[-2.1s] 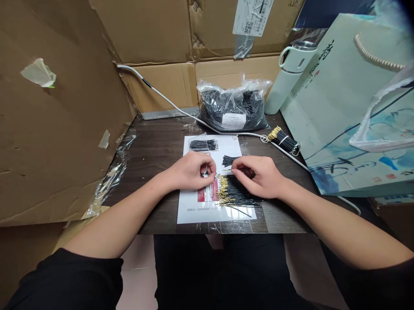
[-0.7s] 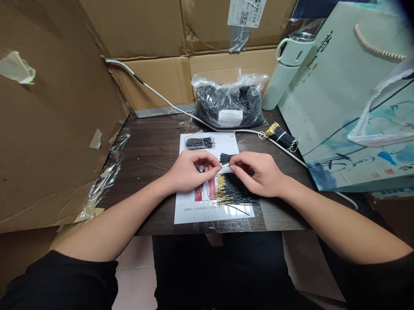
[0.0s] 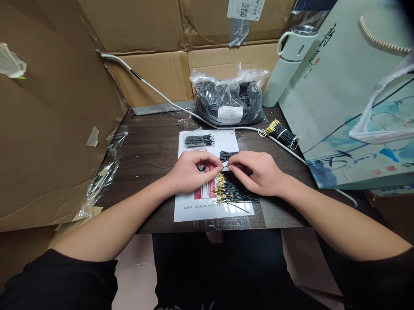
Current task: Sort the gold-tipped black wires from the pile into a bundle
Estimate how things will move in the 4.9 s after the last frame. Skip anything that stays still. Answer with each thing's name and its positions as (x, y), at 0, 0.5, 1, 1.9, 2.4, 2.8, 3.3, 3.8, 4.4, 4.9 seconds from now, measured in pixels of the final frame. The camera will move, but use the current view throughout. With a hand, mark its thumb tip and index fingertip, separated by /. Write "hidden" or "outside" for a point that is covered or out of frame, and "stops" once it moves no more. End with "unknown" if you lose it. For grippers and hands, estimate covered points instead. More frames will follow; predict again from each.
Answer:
gold-tipped black wire: (227, 166) (227, 167) (226, 165) (227, 165) (231, 160) (231, 155) hidden hidden hidden hidden
left hand: (222, 169)/(222, 169) (224, 171)/(223, 167) (222, 169)/(222, 167) (220, 169)/(222, 167) (213, 167)/(217, 162) (207, 167)/(205, 166) (204, 168)/(201, 168) (205, 168)/(203, 170) (205, 168)/(203, 169) (208, 165)/(207, 168)
right hand: (234, 168)/(229, 168) (232, 169)/(228, 169) (233, 167)/(229, 167) (233, 167)/(230, 167) (234, 161)/(232, 163) (234, 155)/(232, 155) (234, 155)/(232, 155) (231, 184)/(229, 179) (233, 182)/(233, 185) (231, 173)/(233, 176)

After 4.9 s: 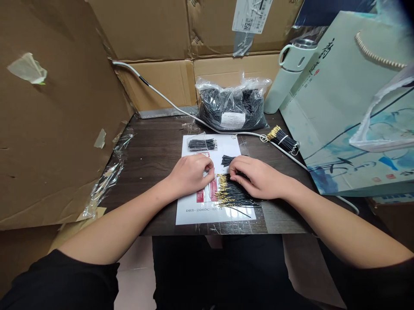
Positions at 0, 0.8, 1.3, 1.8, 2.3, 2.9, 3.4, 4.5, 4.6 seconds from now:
gold-tipped black wire: (230, 176) (232, 165) (232, 164) (232, 164) (231, 166) (231, 167) (230, 166) (235, 160) hidden
left hand: (211, 169)/(209, 171) (221, 166)/(224, 164) (223, 167)/(224, 164) (223, 166)/(225, 164) (224, 168)/(226, 167) (226, 171)/(227, 164) (224, 169)/(225, 168) (206, 173)/(205, 171) (203, 173)/(202, 169)
right hand: (234, 177)/(235, 180) (238, 166)/(237, 169) (237, 165)/(237, 167) (238, 163)/(237, 165) (238, 165)/(235, 169) (236, 167)/(233, 170) (236, 166)/(235, 168) (237, 160)/(238, 160) (237, 161)/(237, 160)

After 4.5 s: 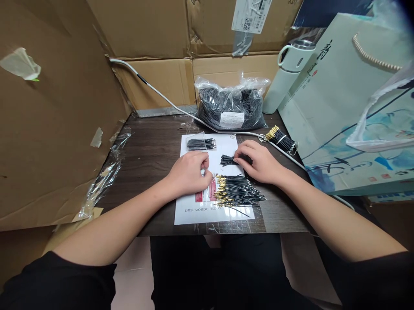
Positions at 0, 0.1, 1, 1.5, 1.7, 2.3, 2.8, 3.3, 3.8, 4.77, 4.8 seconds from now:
gold-tipped black wire: hidden hidden (229, 174) (229, 171) (231, 163) (232, 163) (232, 164) (231, 166) (231, 166) (235, 158) (235, 158)
left hand: (205, 173)/(204, 171) (202, 173)/(201, 169) (207, 177)/(206, 176) (217, 170)/(217, 171) (219, 165)/(218, 166) (219, 164)/(218, 165) (223, 168)/(221, 168) (225, 169)/(222, 169) (225, 169)/(222, 169) (205, 166)/(209, 164) (205, 166)/(208, 164)
right hand: (236, 159)/(237, 159) (236, 161)/(236, 160) (232, 174)/(233, 178) (233, 172)/(234, 174) (237, 165)/(237, 167) (239, 164)/(238, 166) (241, 163)/(237, 167) (239, 164)/(236, 169) (237, 165)/(236, 168) (240, 157)/(240, 159) (240, 156)/(240, 158)

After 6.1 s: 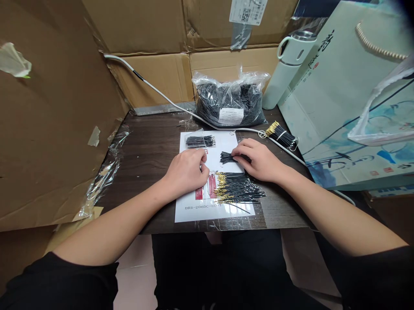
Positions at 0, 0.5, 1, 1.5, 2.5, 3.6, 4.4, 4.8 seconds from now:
gold-tipped black wire: hidden hidden hidden (229, 173) (230, 163) (228, 166) (233, 156) hidden
left hand: (202, 166)/(204, 165) (200, 171)/(201, 167) (206, 168)/(206, 169) (208, 165)/(207, 167) (218, 166)/(220, 167) (221, 167)/(223, 169) (205, 166)/(210, 163) (203, 161)/(200, 159)
right hand: (237, 157)/(233, 158) (233, 179)/(231, 174) (231, 176)/(233, 178) (232, 172)/(234, 175) (235, 166)/(234, 168) (233, 167)/(232, 169) (237, 154)/(236, 156) (235, 154)/(233, 156)

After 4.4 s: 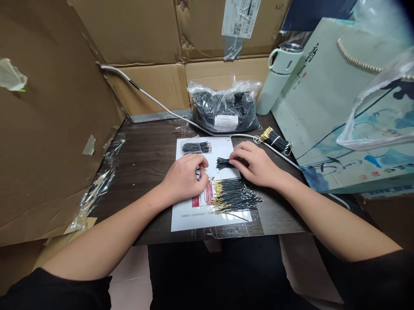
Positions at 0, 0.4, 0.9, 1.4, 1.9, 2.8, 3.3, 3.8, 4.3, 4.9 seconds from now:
gold-tipped black wire: hidden hidden hidden hidden (227, 180) (225, 170) stops
left hand: (202, 173)/(206, 170) (199, 168)/(197, 165) (201, 168)/(199, 172) (210, 170)/(210, 172) (212, 170)/(217, 167) (216, 171)/(219, 170) (217, 174)/(220, 170) (217, 174)/(220, 172) (218, 175)/(221, 173) (217, 178)/(221, 171)
right hand: (232, 161)/(232, 162) (231, 160)/(229, 162) (231, 177)/(229, 176) (228, 179)/(228, 181) (230, 179)/(231, 180) (230, 172)/(230, 174) (229, 172)/(227, 175) stops

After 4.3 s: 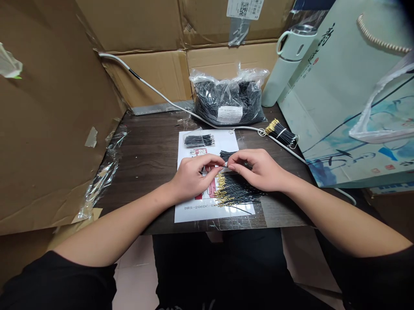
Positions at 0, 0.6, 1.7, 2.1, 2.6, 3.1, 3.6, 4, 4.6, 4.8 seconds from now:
left hand: (221, 168)/(224, 166) (220, 171)/(224, 164) (204, 166)/(205, 166) (202, 166)/(205, 166) (208, 164)/(213, 163) (216, 162)/(213, 159) (221, 161)/(213, 158) (222, 163)/(215, 160) (223, 169)/(218, 164) (224, 169)/(218, 164)

